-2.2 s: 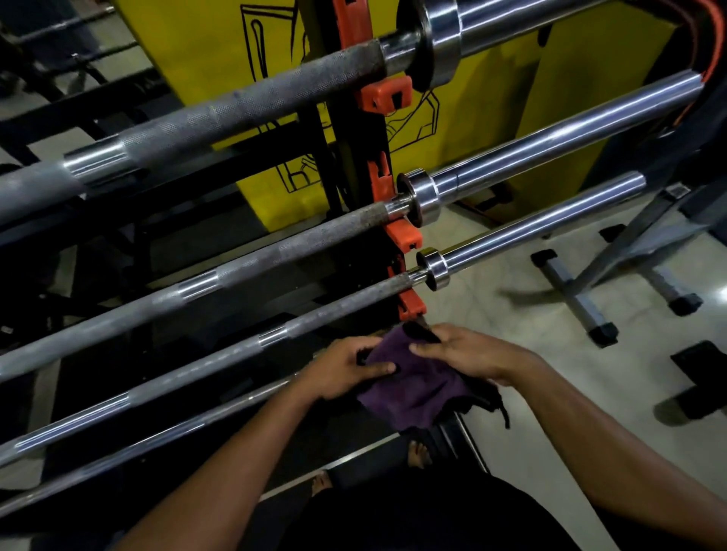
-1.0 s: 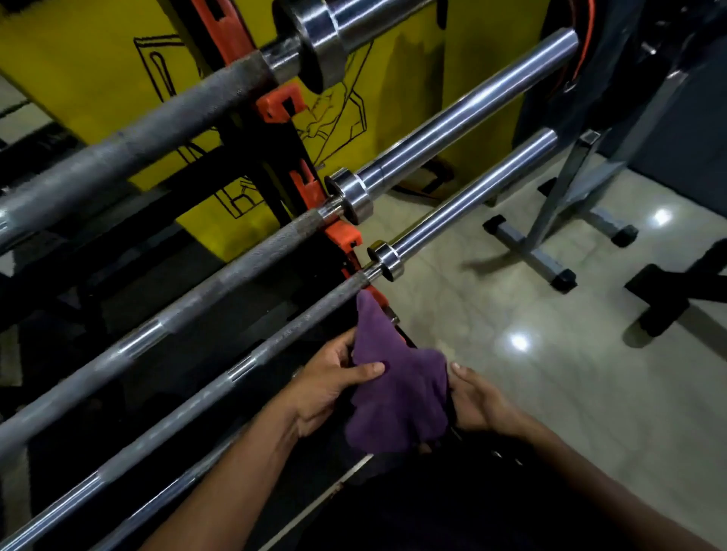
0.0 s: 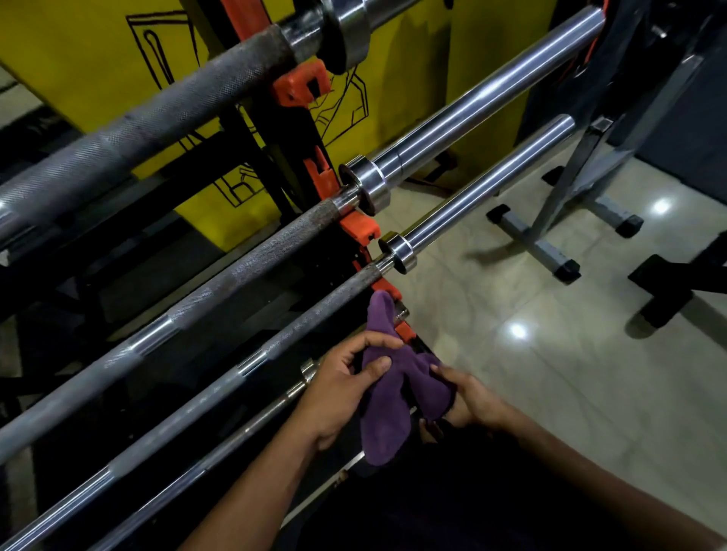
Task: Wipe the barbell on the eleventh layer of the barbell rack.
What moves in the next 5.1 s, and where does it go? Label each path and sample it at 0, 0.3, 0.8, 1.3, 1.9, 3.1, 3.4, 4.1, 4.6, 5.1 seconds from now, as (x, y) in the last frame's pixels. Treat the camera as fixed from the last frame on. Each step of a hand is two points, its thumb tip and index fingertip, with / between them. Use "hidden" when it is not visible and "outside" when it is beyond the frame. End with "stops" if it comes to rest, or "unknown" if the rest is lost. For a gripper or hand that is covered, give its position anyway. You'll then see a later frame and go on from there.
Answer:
purple cleaning cloth: (398, 381) (394, 374) (419, 387) (401, 424) (378, 489) (390, 346) (376, 323) (364, 334) (360, 341) (356, 341)
left hand: (388, 363)/(399, 347) (375, 363)/(383, 343) (387, 382)/(393, 361) (350, 434)/(355, 407) (323, 464)/(329, 452) (309, 402)/(311, 364) (309, 398)/(313, 364) (306, 397)/(313, 363) stops
right hand: (424, 369)/(407, 367) (424, 356)/(412, 354) (464, 394)/(464, 349) (454, 399)/(455, 379) (418, 508)/(406, 447) (392, 338)/(398, 332) (359, 332)/(384, 312) (350, 356)/(350, 329) (355, 355)/(349, 330) (343, 348)/(350, 323)

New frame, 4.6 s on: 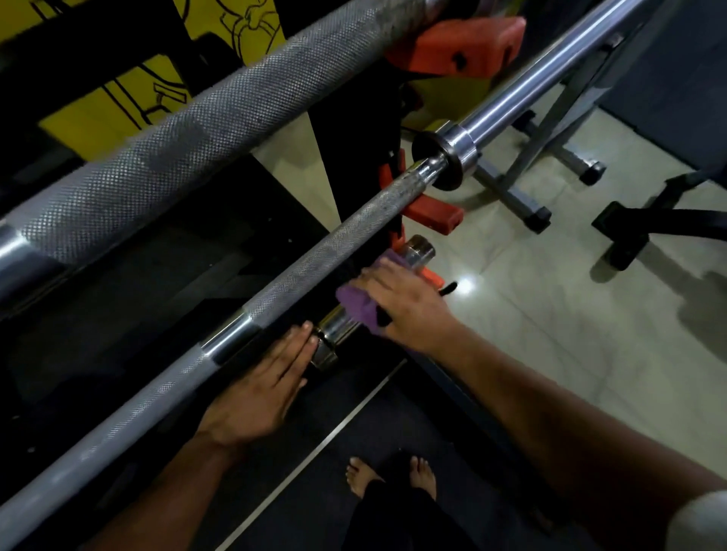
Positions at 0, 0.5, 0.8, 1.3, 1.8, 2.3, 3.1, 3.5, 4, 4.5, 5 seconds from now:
purple cleaning cloth: (375, 295) (376, 295) (351, 314) (370, 279) (415, 398) (406, 310) (402, 301) (395, 306) (366, 330) (369, 352) (365, 367)
left hand: (303, 379)/(312, 333) (300, 381)/(305, 331) (301, 370)/(293, 322) (285, 392)/(291, 339) (379, 256)/(402, 197) (378, 245)/(396, 193) (366, 234)/(389, 184) (366, 236)/(389, 186) (363, 236)/(389, 185) (365, 235)/(390, 184) (369, 239)/(390, 193)
right hand: (369, 315)/(359, 281) (359, 306)/(364, 271) (356, 333)/(341, 296) (348, 326)/(349, 291) (436, 382)/(433, 369) (433, 307)/(401, 292) (417, 284)/(390, 271) (406, 290)/(374, 296) (338, 320)/(353, 319) (376, 319)/(352, 327) (357, 349)/(343, 365)

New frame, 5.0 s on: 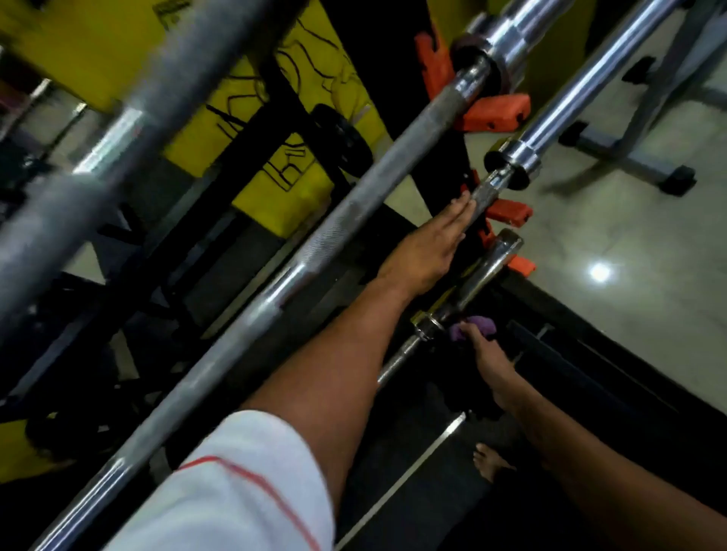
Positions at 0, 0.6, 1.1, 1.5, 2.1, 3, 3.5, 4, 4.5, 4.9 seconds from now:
purple cleaning cloth: (468, 337) (423, 323) (428, 320) (477, 374) (446, 360) (445, 415) (395, 364) (377, 384) (383, 373) (383, 372)
left hand: (457, 240)/(469, 204) (324, 385)/(319, 343) (323, 384)/(327, 346) (325, 382)/(320, 340) (327, 383)/(322, 342) (307, 391)/(319, 355) (284, 420)/(291, 380) stops
right hand: (461, 325)/(451, 337) (404, 340)/(401, 304) (423, 341)/(406, 312) (466, 359)/(469, 359) (460, 333)/(438, 330) (441, 408)/(447, 391) (382, 396)/(391, 355) (359, 414)/(359, 376) (369, 405)/(367, 371) (364, 397)/(366, 373)

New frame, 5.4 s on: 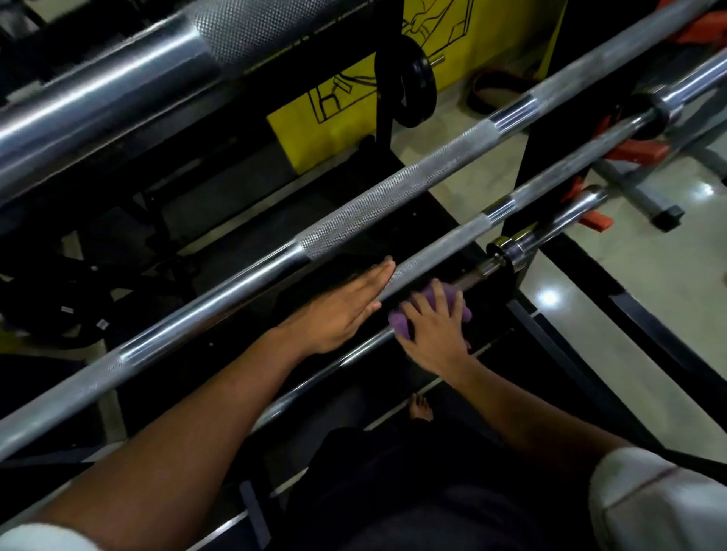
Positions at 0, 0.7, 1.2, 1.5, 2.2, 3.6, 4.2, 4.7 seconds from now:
purple cleaning cloth: (428, 311) (436, 304) (476, 327) (480, 337) (481, 282) (470, 283) (393, 336) (402, 327)
left hand: (378, 303)/(388, 262) (377, 302)/(386, 261) (423, 275)/(438, 233) (432, 273)/(448, 231) (430, 272)/(449, 231) (424, 273)/(449, 241) stops
right hand: (399, 342)/(404, 314) (417, 344)/(411, 308) (498, 318)/(482, 319) (509, 333)/(487, 330) (522, 284)/(494, 271) (502, 273)/(472, 270) (417, 328)/(403, 318) (421, 317)/(400, 318)

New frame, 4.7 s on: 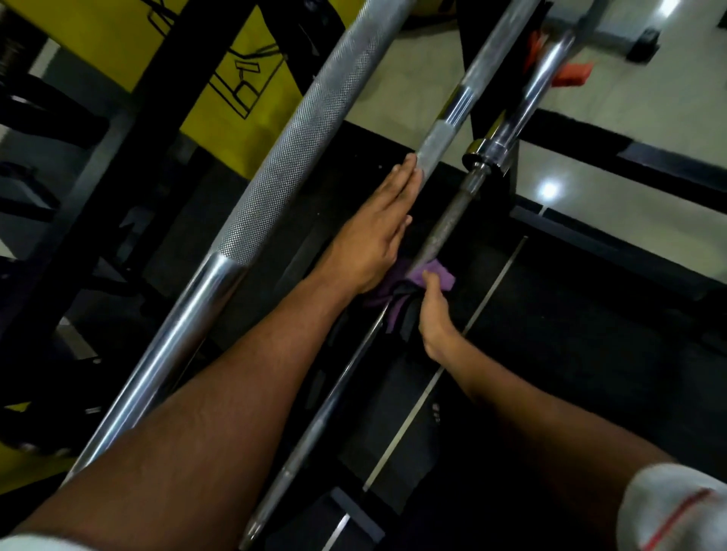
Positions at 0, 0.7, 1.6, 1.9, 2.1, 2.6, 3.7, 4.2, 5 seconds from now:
purple cleaning cloth: (409, 287) (440, 318) (381, 314) (379, 330) (346, 385) (383, 314) (349, 477) (416, 423) (355, 395)
left hand: (403, 219)/(413, 173) (357, 379)/(355, 339) (292, 477)/(290, 441) (300, 471)/(295, 436) (294, 474)/(289, 440) (293, 476)/(292, 444) (292, 480)/(282, 445) (228, 511)/(230, 466) (231, 484)/(247, 435)
right hand: (424, 268)/(403, 279) (433, 305)/(433, 319) (359, 334)/(371, 304) (342, 360)/(359, 328) (317, 431)/(324, 388) (356, 346)/(369, 314) (342, 479)/(332, 449) (439, 407)/(424, 396) (378, 360)/(369, 373)

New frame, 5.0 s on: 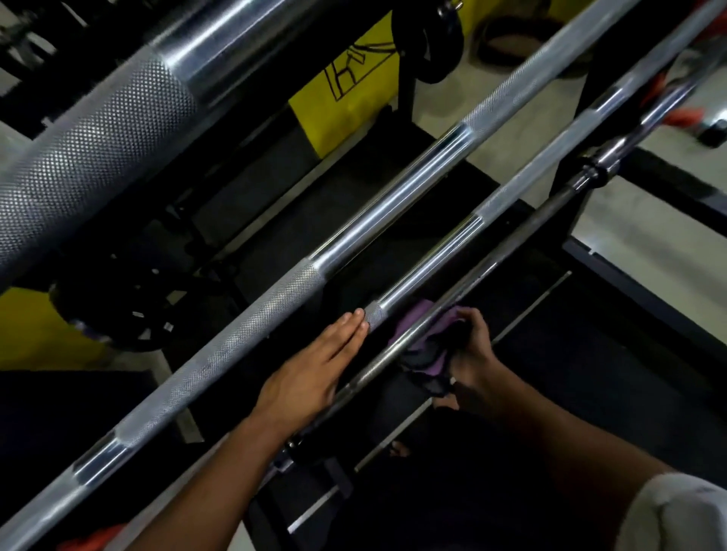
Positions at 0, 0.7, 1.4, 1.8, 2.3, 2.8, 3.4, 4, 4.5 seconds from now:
purple cleaning cloth: (429, 336) (436, 333) (438, 354) (388, 347) (367, 381) (347, 397) (318, 422) (330, 413) (303, 540)
left hand: (327, 366)/(361, 322) (339, 363)/(362, 321) (314, 384)/(330, 345) (220, 476)/(218, 430) (209, 478)/(217, 434) (203, 479)/(215, 433) (210, 475)/(217, 434) (207, 477)/(216, 433) (282, 550)/(287, 477)
right hand: (462, 308)/(446, 321) (465, 301)/(440, 317) (448, 323)/(436, 346) (378, 345)/(380, 349) (342, 395)/(351, 370) (344, 421)/(335, 383) (309, 454)/(297, 416) (320, 448)/(306, 411) (306, 543)/(276, 516)

